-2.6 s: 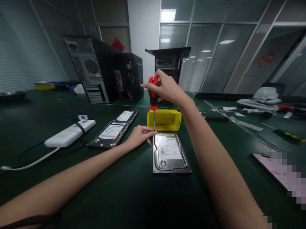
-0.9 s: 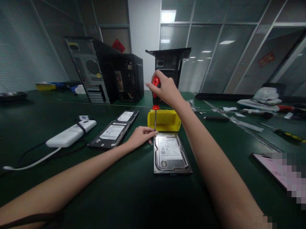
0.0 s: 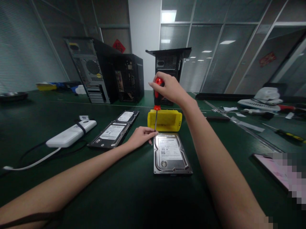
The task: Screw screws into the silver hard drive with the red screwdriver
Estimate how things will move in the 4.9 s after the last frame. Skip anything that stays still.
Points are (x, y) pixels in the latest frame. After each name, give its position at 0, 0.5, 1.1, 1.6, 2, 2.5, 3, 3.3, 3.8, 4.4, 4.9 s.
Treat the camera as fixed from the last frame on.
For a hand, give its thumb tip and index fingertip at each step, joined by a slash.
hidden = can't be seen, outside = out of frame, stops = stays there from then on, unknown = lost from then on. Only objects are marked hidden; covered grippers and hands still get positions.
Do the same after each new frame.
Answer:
red and black screwdriver: (157, 101) (157, 100) (158, 100) (159, 101) (156, 101) (152, 100) stops
left hand: (147, 135)/(147, 137) (147, 135)/(147, 137) (141, 123)/(146, 135) (142, 124)/(146, 135) (143, 125)/(146, 136) (144, 126)/(146, 136) (147, 134)/(147, 138) (147, 134)/(147, 137) (147, 134)/(147, 138) (147, 134)/(147, 137) (146, 131)/(147, 136)
right hand: (139, 86)/(143, 88) (138, 86)/(143, 87) (144, 84)/(143, 86) (144, 87)/(143, 87) (137, 87)/(139, 87) (134, 85)/(134, 83) (130, 88)/(133, 86) stops

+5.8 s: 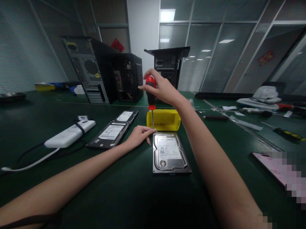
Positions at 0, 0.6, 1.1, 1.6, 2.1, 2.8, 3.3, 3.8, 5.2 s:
left hand: (146, 131)/(147, 135) (145, 132)/(147, 135) (145, 132)/(147, 135) (145, 132)/(147, 135) (146, 132)/(147, 135) (139, 121)/(146, 135) (139, 122)/(145, 136) (144, 135)/(147, 135) (147, 135)/(147, 136)
right hand: (130, 90)/(133, 84) (136, 84)/(134, 85) (130, 87)/(130, 86) (132, 87)/(129, 84) (130, 88)/(130, 86) (131, 88)/(134, 87) (134, 85)/(132, 86) (133, 89)/(135, 86) (132, 88)/(136, 84)

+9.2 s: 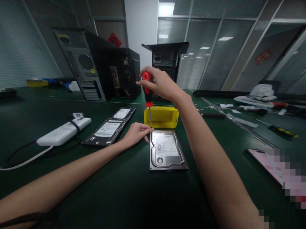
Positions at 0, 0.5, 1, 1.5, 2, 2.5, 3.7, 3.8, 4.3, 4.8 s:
left hand: (143, 131)/(143, 135) (143, 130)/(144, 134) (142, 129)/(144, 133) (143, 129)/(144, 133) (143, 130)/(143, 133) (143, 130)/(143, 134) (142, 127)/(143, 127) (142, 127)/(143, 127) (138, 121)/(142, 125) (137, 120)/(142, 125)
right hand: (128, 85)/(130, 79) (128, 85)/(130, 80) (128, 84)/(130, 80) (127, 84)/(130, 80) (126, 84)/(130, 80) (127, 84)/(130, 80) (127, 85)/(131, 81) (127, 84)/(130, 81) (133, 82)/(131, 81) (127, 84)/(134, 86)

